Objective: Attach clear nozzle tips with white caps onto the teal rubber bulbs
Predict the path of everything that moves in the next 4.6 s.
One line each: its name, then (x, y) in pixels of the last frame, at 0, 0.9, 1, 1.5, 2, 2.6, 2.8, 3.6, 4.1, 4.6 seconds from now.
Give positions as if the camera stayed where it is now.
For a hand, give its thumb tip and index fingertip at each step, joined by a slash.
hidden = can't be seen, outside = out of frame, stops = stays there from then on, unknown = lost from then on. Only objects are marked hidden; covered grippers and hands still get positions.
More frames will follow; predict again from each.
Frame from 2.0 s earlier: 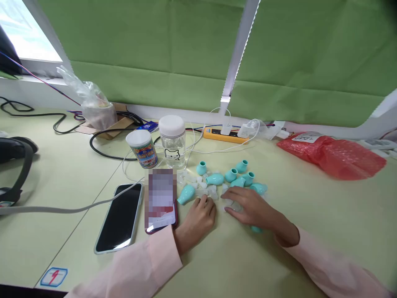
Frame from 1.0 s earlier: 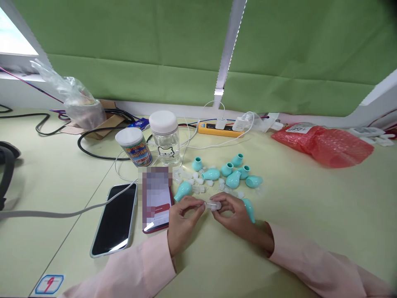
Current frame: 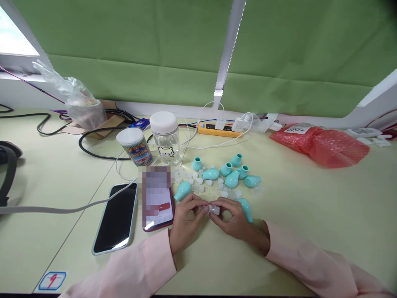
teal rubber bulb: (246, 209) (246, 209) (246, 209) (246, 209) (246, 209) (242, 206) (244, 199) (232, 214) (227, 213) (221, 218)
clear plastic nozzle: (215, 210) (214, 212) (214, 212) (214, 212) (212, 212) (202, 204) (205, 205) (210, 214) (209, 214) (207, 209)
white plastic connector: (210, 208) (209, 211) (209, 211) hidden hidden (208, 201) (211, 203) (217, 213) (215, 212) hidden
left hand: (209, 207)/(212, 206) (211, 214)/(215, 206) (211, 215)/(215, 206) (210, 218)/(215, 210) (211, 217)/(217, 208) (207, 207)/(208, 195) (210, 210)/(209, 199) (214, 214)/(217, 210) (215, 217)/(218, 211) (212, 217)/(209, 204)
right hand: (212, 214)/(209, 209) (212, 213)/(212, 215) (212, 213)/(211, 214) (210, 215)/(212, 218) (211, 214)/(214, 218) (241, 208)/(244, 203) (241, 209)/(239, 192) (223, 216)/(220, 208) (219, 218)/(217, 211) (209, 232)/(207, 219)

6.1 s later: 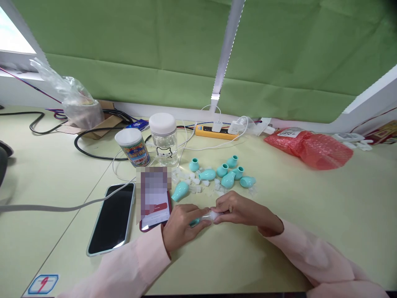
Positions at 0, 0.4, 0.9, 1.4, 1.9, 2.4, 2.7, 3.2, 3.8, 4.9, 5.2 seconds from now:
teal rubber bulb: (195, 222) (194, 224) (194, 212) (211, 159) stops
clear plastic nozzle: (207, 218) (205, 217) (204, 208) (218, 153) (211, 152) stops
white nozzle cap: (213, 215) (211, 215) (210, 208) (222, 148) (217, 148) (212, 148) stops
clear plastic nozzle: hidden hidden hidden hidden hidden (198, 193) (206, 201) (200, 215) (199, 206) stops
white plastic connector: hidden hidden hidden hidden hidden hidden hidden (208, 190) (205, 206) (201, 205) (205, 204)
left hand: (211, 222)/(211, 213) (210, 222)/(211, 214) (206, 212)/(205, 199) (190, 196)/(191, 186) (181, 194)/(185, 186) (187, 195)/(185, 189) (194, 199)/(195, 187) (203, 219)/(204, 215) (207, 211)/(204, 205) (204, 209)/(201, 204) (205, 211)/(203, 202)
right hand: (215, 222)/(216, 225) (211, 222)/(210, 221) (216, 219)/(206, 197) (222, 149)/(223, 151) (214, 151)/(216, 141) (200, 196)/(198, 191) (210, 204)/(206, 200) (212, 204)/(207, 191) (209, 204)/(206, 203) (206, 218)/(198, 201) (207, 214)/(200, 200)

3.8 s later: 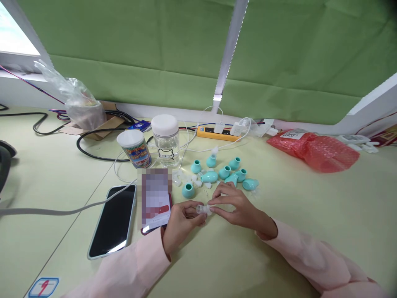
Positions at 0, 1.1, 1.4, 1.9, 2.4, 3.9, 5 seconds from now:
teal rubber bulb: (189, 191) (189, 191) (189, 191) (189, 191) (188, 191) (195, 219) (194, 218)
clear plastic nozzle: (201, 209) (199, 208) (202, 209) (207, 211) (215, 206) (212, 215) (207, 208)
left hand: (209, 215)/(207, 208) (207, 213)/(203, 207) (208, 215)/(205, 205) (204, 216)/(207, 205) (194, 201)/(190, 183) (208, 224)/(206, 225) (207, 217)/(206, 213)
right hand: (211, 208)/(209, 207) (209, 222)/(201, 205) (210, 218)/(203, 204) (211, 215)/(204, 206) (214, 216)/(209, 207) (217, 221)/(211, 222) (229, 194)/(225, 190)

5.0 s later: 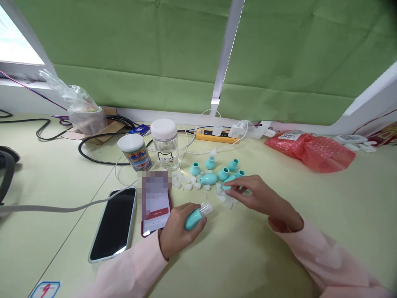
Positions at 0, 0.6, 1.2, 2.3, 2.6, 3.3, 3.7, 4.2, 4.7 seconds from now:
teal rubber bulb: (194, 219) (192, 219) (189, 215) (191, 218) (189, 218) (190, 221) (189, 219) (198, 221) (226, 151)
clear plastic nozzle: (205, 209) (205, 211) (202, 207) (204, 213) (203, 213) (204, 217) (202, 213) (210, 211) (231, 146)
white nozzle cap: (222, 199) (222, 199) (221, 196) (212, 211) (210, 211) (212, 216) (211, 211) (218, 207) (235, 143)
left hand: (205, 218)/(205, 215) (205, 217)/(202, 219) (204, 212)/(202, 207) (210, 216)/(211, 215) (209, 217)/(211, 216) (210, 220)/(211, 228) (206, 219)/(207, 209) (207, 225)/(208, 203) (205, 224)/(212, 221)
right hand: (227, 195)/(223, 191) (229, 200)/(228, 203) (221, 199)/(218, 198) (217, 211)/(222, 209) (217, 210)/(219, 207) (215, 225)/(217, 222) (214, 219)/(206, 208) (217, 214)/(213, 207) (233, 145)/(233, 144)

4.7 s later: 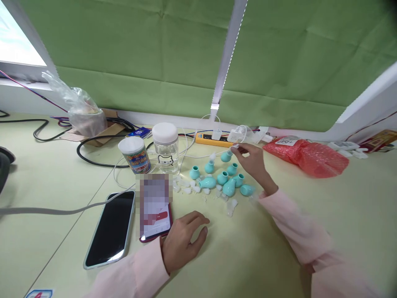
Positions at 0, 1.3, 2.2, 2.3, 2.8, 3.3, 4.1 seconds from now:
teal rubber bulb: (226, 156) (219, 163) stops
clear plastic nozzle: (231, 151) (223, 155) stops
white nozzle cap: (234, 147) (225, 151) stops
white plastic connector: hidden (205, 192) (201, 213) (201, 213) (194, 205) (187, 197) (200, 213)
clear plastic nozzle: hidden hidden hidden hidden (174, 184) (199, 191) (204, 212)
left hand: (205, 228)/(212, 225) (201, 225)/(206, 225) (202, 218)/(204, 215) (201, 217)/(203, 214) (198, 219)/(204, 218) (195, 208)/(193, 205) (203, 217)/(200, 215)
right hand: (233, 149)/(233, 148) (215, 198)/(212, 201) (202, 217)/(203, 214) (202, 215)/(202, 214) (174, 195)/(174, 188) (200, 198)/(200, 193) (205, 212)/(205, 212)

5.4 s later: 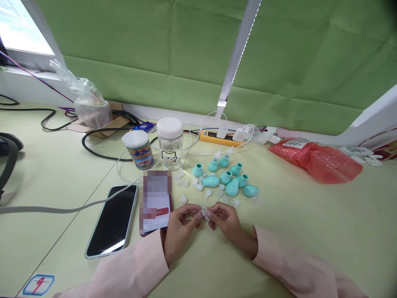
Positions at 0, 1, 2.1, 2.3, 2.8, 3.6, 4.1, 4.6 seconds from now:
teal rubber bulb: (232, 188) (232, 188) (232, 188) (232, 188) (232, 188) (236, 197) (220, 215) (212, 227)
white plastic connector: (203, 213) (206, 216) (204, 214) (204, 213) (204, 218) (202, 214) (204, 210) (201, 224)
clear plastic nozzle: (207, 215) (208, 219) (207, 217) (207, 216) (206, 219) (196, 209) (198, 210) (199, 223)
left hand: (205, 213)/(204, 213) (207, 217)/(206, 218) (210, 217)/(215, 220) (209, 218)/(213, 215) (209, 219)/(210, 224) (200, 208)/(192, 205) (200, 205)/(194, 210) (198, 214)/(195, 220)
right hand: (207, 213)/(210, 216) (205, 225)/(212, 224) (209, 220)/(212, 223) (210, 217)/(213, 221) (210, 220)/(211, 221) (231, 202)/(236, 195) (216, 219)/(214, 212) (208, 228)/(211, 225)

